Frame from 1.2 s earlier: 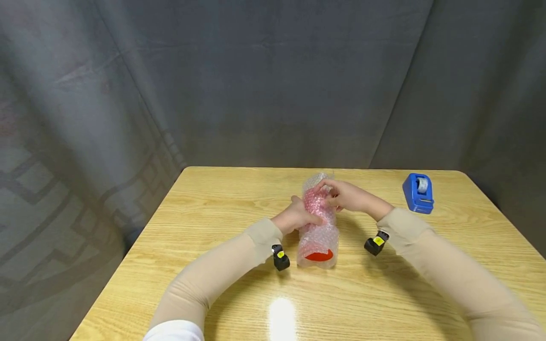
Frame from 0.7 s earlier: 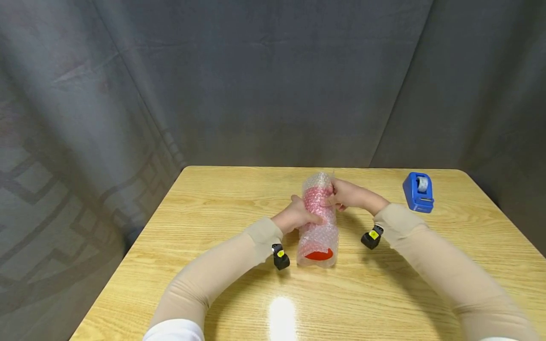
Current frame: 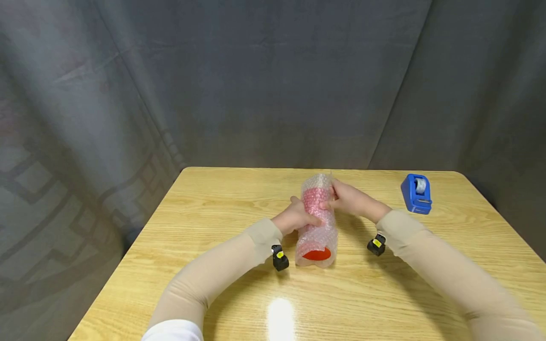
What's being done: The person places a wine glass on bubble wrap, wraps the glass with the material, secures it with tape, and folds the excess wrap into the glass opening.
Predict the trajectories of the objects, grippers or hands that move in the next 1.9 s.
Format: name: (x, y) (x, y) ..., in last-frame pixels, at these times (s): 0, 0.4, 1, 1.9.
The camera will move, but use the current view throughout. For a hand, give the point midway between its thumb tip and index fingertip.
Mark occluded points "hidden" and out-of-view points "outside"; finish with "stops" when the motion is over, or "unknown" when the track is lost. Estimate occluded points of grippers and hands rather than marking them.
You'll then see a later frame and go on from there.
right hand: (326, 198) (325, 207) stops

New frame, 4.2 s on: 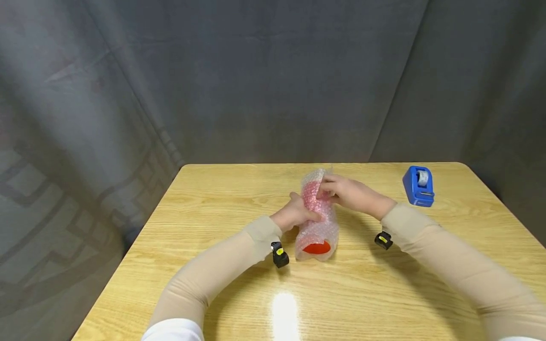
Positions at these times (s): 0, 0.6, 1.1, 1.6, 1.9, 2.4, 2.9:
red wine glass wrapped in bubble wrap: (318, 215) (318, 214) (319, 203) (330, 193) (330, 197) (326, 197) hidden
left hand: (311, 206) (311, 205) (318, 197) (327, 187) (327, 192) (325, 192) unknown
right hand: (327, 200) (328, 204) (332, 191) (342, 185) (341, 190) (338, 192) unknown

